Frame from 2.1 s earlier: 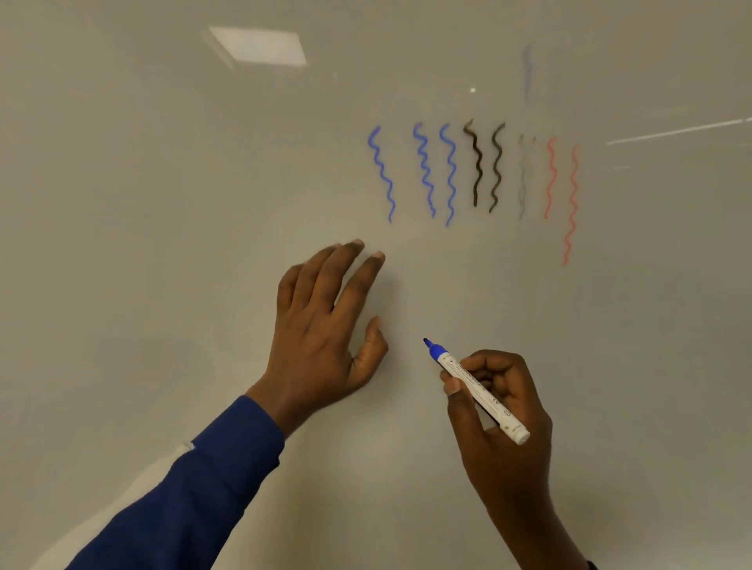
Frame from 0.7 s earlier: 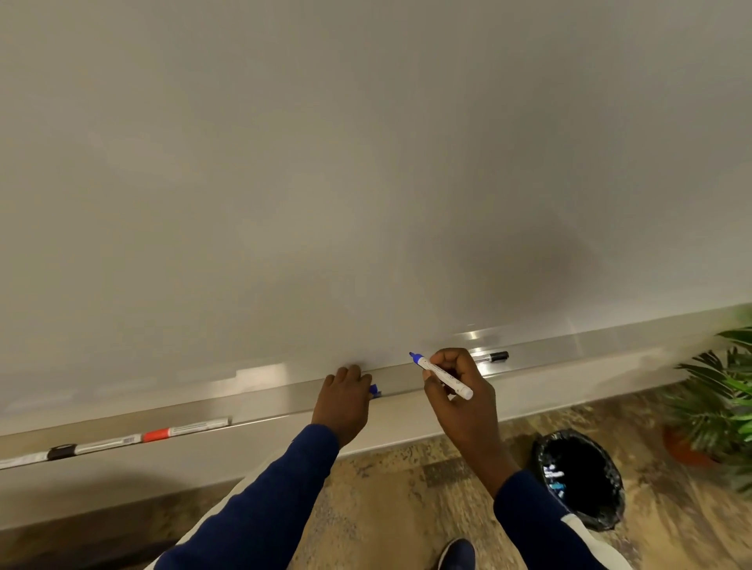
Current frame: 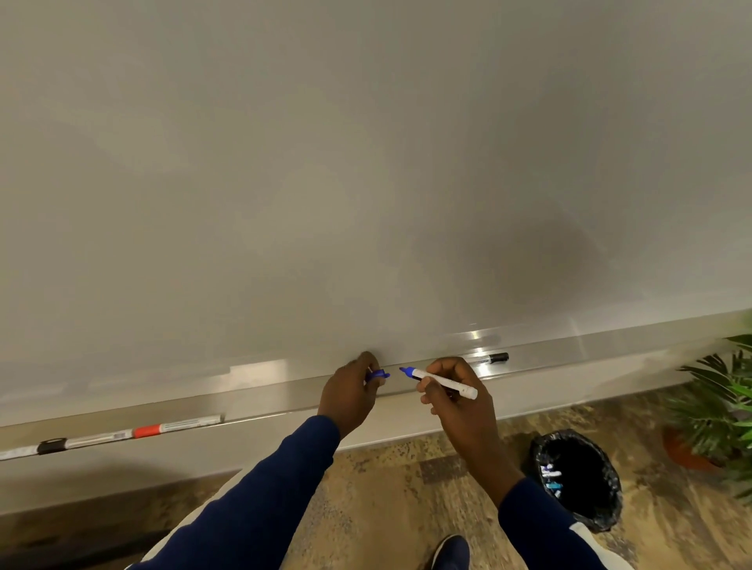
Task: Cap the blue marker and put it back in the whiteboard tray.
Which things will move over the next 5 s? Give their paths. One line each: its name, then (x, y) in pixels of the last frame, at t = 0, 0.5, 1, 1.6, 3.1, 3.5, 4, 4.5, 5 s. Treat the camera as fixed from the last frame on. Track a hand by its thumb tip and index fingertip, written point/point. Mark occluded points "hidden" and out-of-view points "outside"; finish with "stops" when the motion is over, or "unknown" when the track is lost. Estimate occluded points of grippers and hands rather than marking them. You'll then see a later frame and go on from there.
blue whiteboard marker: (441, 382) (421, 367) (405, 366) (349, 397) (197, 411) (205, 412) (206, 409) (148, 409) (44, 436)
blue marker cap: (378, 375) (365, 361) (333, 360) (310, 378) (143, 424) hidden hidden hidden outside
left hand: (381, 375)/(376, 375) (369, 363)/(371, 356) (334, 362)/(336, 355) (368, 437)/(330, 365) (144, 430)/(151, 419) (152, 421)/(164, 409) (152, 423)/(163, 407) (78, 432)/(89, 422) outside
right hand: (425, 380)/(428, 376) (409, 362)/(407, 361) (390, 362)/(388, 358) (323, 406)/(331, 395) (215, 412)/(209, 403) (216, 429)/(219, 404) (212, 431)/(217, 401) (182, 422)/(184, 397) (126, 463)/(125, 427)

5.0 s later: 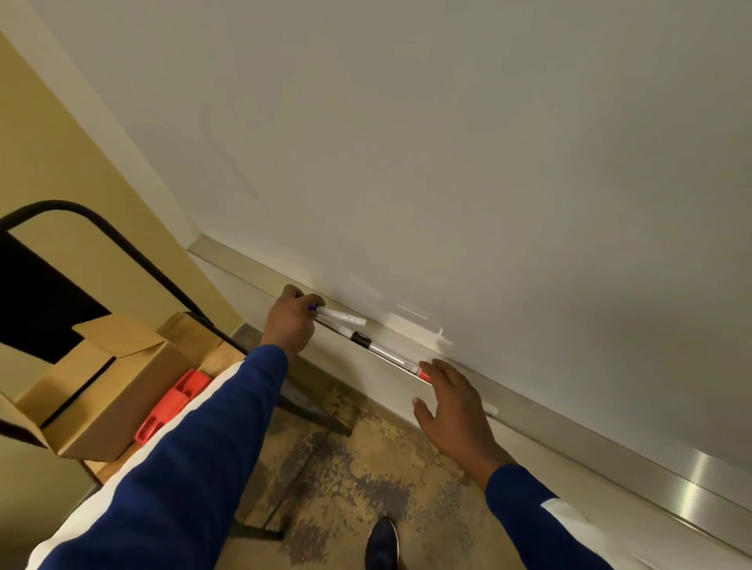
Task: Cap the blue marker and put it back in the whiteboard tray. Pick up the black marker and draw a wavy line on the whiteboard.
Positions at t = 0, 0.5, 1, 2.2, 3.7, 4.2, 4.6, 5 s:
left hand: (312, 310)/(320, 303) (309, 307)/(320, 303) (316, 307)/(324, 295) (734, 552)/(731, 518) unknown
right hand: (416, 398)/(421, 363) (409, 400)/(418, 363) (415, 397)/(426, 358) outside unknown

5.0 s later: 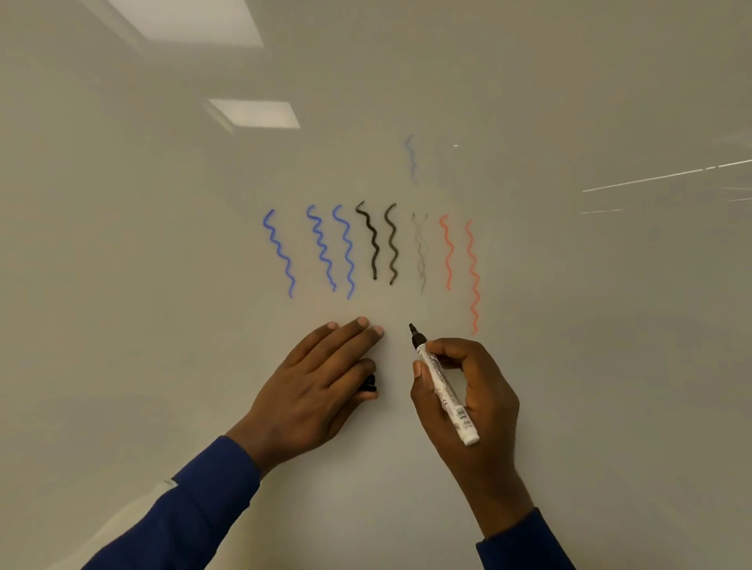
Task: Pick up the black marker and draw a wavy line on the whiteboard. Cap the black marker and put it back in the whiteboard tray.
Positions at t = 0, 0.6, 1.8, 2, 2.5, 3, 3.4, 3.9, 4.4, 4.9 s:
black whiteboard marker: (445, 387) (440, 427) (459, 513) (456, 527) outside outside outside outside outside outside
black marker cap: (368, 383) (369, 384) (363, 485) (364, 506) (361, 560) outside outside outside outside outside
left hand: (373, 381)/(364, 365) (372, 379)/(363, 362) (367, 489)/(374, 455) (366, 507)/(372, 472) outside/(380, 525) outside outside outside outside outside
right hand: (420, 367)/(434, 352) (420, 418)/(439, 393) (425, 495)/(417, 498) (417, 511)/(412, 510) outside/(378, 569) outside outside outside outside outside

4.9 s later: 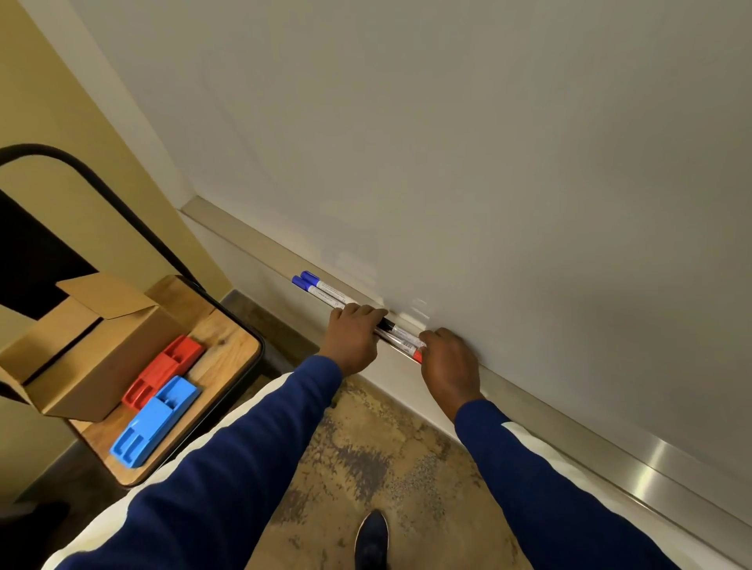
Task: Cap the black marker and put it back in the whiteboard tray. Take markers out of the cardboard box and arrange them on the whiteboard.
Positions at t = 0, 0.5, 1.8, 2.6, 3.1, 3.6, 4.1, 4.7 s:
black whiteboard marker: (403, 334) (399, 332) (386, 326) stops
black marker cap: (385, 323) (381, 320) (365, 312) stops
left hand: (377, 333)/(385, 307) (378, 335)/(380, 306) (341, 339)/(342, 293) (429, 428)/(427, 372) (329, 425)/(316, 367) (145, 371)/(131, 349) (34, 336)/(39, 343) (37, 373)/(48, 357)
right hand: (437, 355)/(425, 348) (430, 358)/(417, 336) (409, 371)/(408, 335) (503, 435)/(512, 395) (398, 422)/(404, 376) (225, 368)/(229, 331) (86, 362)/(83, 339) (88, 339)/(104, 309)

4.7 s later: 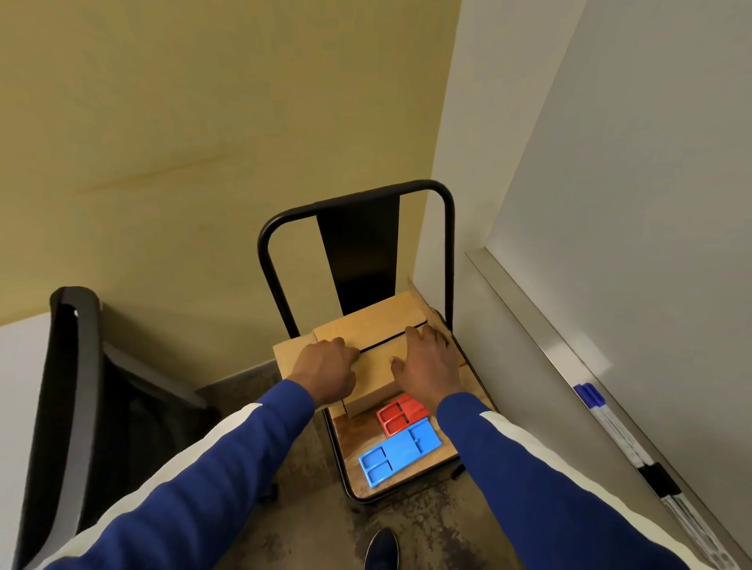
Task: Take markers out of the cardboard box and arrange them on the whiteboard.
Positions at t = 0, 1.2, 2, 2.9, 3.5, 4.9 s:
black-capped white marker: hidden (362, 340) (367, 336) (384, 347) (485, 396) outside
green marker with red band: hidden (369, 344) (371, 344) (381, 340) hidden outside
green-capped white marker: hidden (378, 352) (378, 352) (389, 339) (512, 404) outside
left hand: (351, 365)/(354, 351) (344, 318)/(339, 304) (369, 359)/(357, 343) (368, 351)/(365, 340) (497, 410)/(484, 425) outside
right hand: (394, 356)/(408, 332) (386, 374)/(388, 347) (390, 388)/(394, 371) (389, 376)/(400, 355) (492, 398)/(463, 389) outside

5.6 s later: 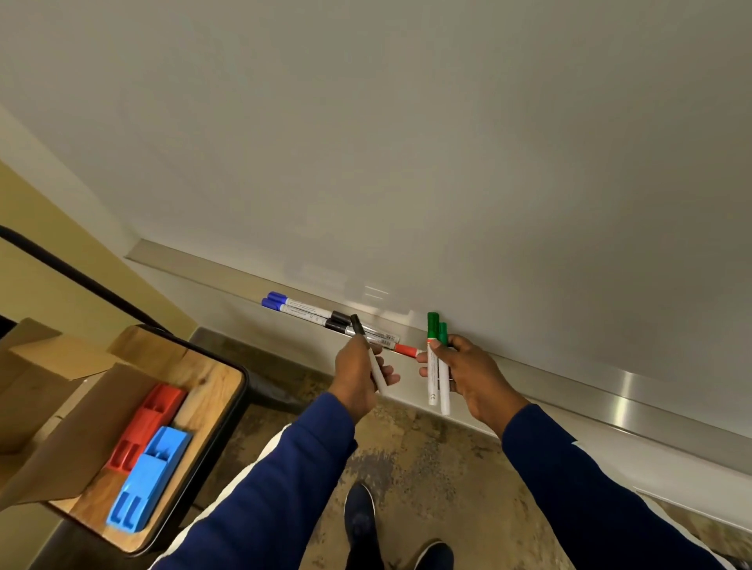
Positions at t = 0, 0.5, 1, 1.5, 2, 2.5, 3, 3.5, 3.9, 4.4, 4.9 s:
black-capped white marker: (369, 354) (363, 318) stops
green marker with red band: (432, 358) (438, 354) (435, 351) (429, 342) (384, 326) (303, 296) stops
green-capped white marker: (444, 369) (451, 361) (444, 349) (442, 344) (427, 328) (421, 337) (427, 345) (428, 346) (430, 347) stops
left hand: (368, 345)/(382, 352) (370, 314)/(368, 322) (373, 307)/(367, 322) (378, 310)/(381, 320) (363, 303)/(363, 308) (269, 277)/(259, 282) (271, 277)/(267, 282) (280, 277)/(267, 280) (286, 290)/(268, 285) (291, 290)/(268, 286) (309, 320)/(313, 298)
right hand: (432, 340)/(429, 338) (433, 335)/(432, 336) (427, 335)/(431, 332) (427, 335)/(429, 328) (413, 325)/(412, 318) (422, 351)/(416, 334) (428, 360)/(423, 347) (426, 357)/(425, 338) (434, 361)/(430, 339) (445, 365)/(446, 353) (434, 384)/(428, 350)

